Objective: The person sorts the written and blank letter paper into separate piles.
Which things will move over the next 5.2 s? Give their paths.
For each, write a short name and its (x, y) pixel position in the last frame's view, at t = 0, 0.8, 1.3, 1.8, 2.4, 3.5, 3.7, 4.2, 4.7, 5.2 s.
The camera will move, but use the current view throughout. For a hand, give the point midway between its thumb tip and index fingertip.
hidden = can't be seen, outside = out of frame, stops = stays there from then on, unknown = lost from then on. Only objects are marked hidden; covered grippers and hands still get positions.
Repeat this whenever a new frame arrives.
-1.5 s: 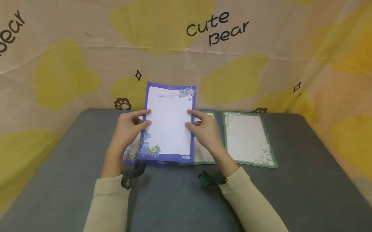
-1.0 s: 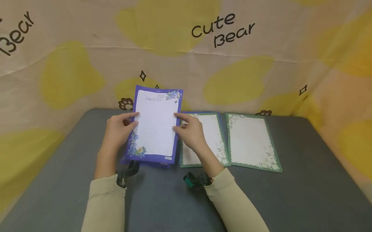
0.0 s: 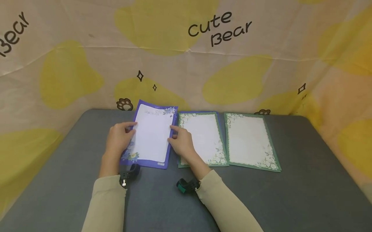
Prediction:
left hand: (132, 127) (133, 128) (134, 126) (177, 131) (184, 137) (188, 139) (187, 137) (189, 138) (184, 128) (185, 129)
right hand: (167, 132) (165, 132) (169, 130) (206, 135) (215, 134) (208, 140) (216, 127) (215, 129) (217, 127) (217, 128)

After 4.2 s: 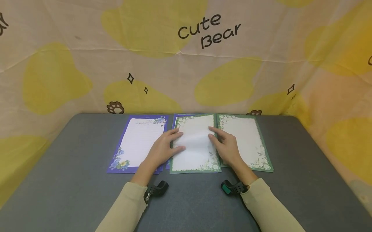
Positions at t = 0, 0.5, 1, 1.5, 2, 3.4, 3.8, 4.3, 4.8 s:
green-bordered floral letter paper: (195, 142) (196, 139) (196, 136) (200, 134) (214, 127) (249, 130) (246, 134) (243, 138) (241, 139)
left hand: (182, 140) (177, 131) (178, 132) (180, 126) (195, 119) (226, 123) (223, 127) (221, 131) (220, 132)
right hand: (207, 131) (210, 129) (210, 129) (214, 124) (229, 119) (265, 119) (261, 123) (257, 128) (254, 131)

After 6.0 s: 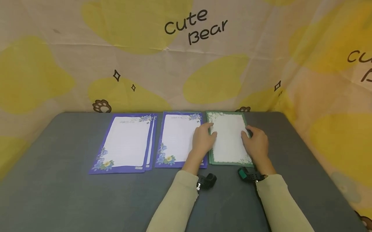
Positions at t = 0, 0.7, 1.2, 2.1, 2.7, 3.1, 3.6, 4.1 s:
purple-bordered floral letter paper: (180, 139) (180, 139) (180, 139) (179, 147) (181, 146) (179, 145) stops
left hand: (212, 128) (183, 128) (174, 135) (176, 141) (177, 139) (176, 139) (176, 139) (170, 128)
right hand: (243, 129) (243, 129) (242, 130) (198, 142) (198, 142) (202, 131) stops

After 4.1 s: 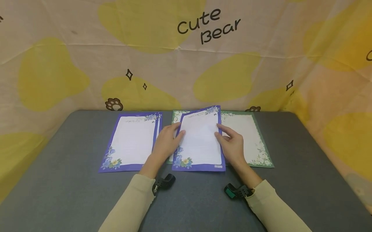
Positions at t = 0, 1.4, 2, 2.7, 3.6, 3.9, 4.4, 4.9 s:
purple-bordered floral letter paper: (200, 140) (194, 127) (158, 119) (140, 125) (138, 139) (137, 140) (137, 141) (133, 142)
left hand: (180, 127) (174, 119) (138, 112) (120, 117) (118, 133) (115, 129) (117, 126) (159, 123)
right hand: (214, 129) (211, 121) (176, 113) (156, 118) (152, 134) (153, 130) (149, 130) (185, 134)

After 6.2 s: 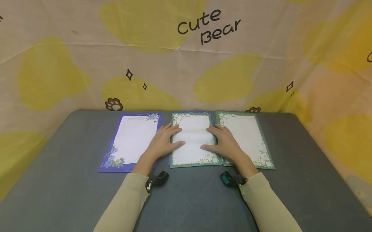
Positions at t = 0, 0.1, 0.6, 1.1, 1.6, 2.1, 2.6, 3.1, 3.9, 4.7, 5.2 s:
green-bordered floral letter paper: (194, 139) (193, 139) (193, 139) (195, 141) (198, 136) (200, 129) (211, 125) (233, 123) (250, 133) (246, 140) (245, 141)
left hand: (180, 136) (180, 135) (179, 135) (180, 136) (174, 123) (179, 123) (190, 119) (213, 117) (230, 129) (226, 139) (225, 137)
right hand: (202, 138) (202, 138) (206, 131) (207, 126) (210, 120) (215, 116) (226, 114) (251, 109) (266, 119) (259, 130) (259, 130)

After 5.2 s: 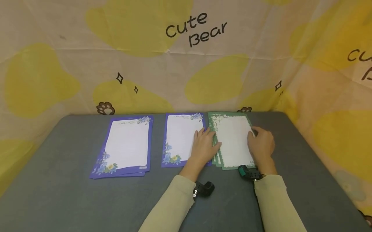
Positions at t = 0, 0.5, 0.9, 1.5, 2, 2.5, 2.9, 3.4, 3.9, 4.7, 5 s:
purple-bordered floral letter paper: (184, 139) (184, 139) (184, 139) (184, 139) (184, 139) (187, 140) (187, 140) (186, 135) (171, 123) (128, 125) (127, 132)
left hand: (216, 137) (216, 135) (199, 131) (172, 130) (170, 131) (171, 131) (168, 130) (166, 125) (156, 117) (116, 116) (112, 120)
right hand: (250, 129) (243, 132) (243, 131) (241, 127) (201, 135) (200, 136) (201, 134) (204, 129) (195, 116) (150, 117) (148, 125)

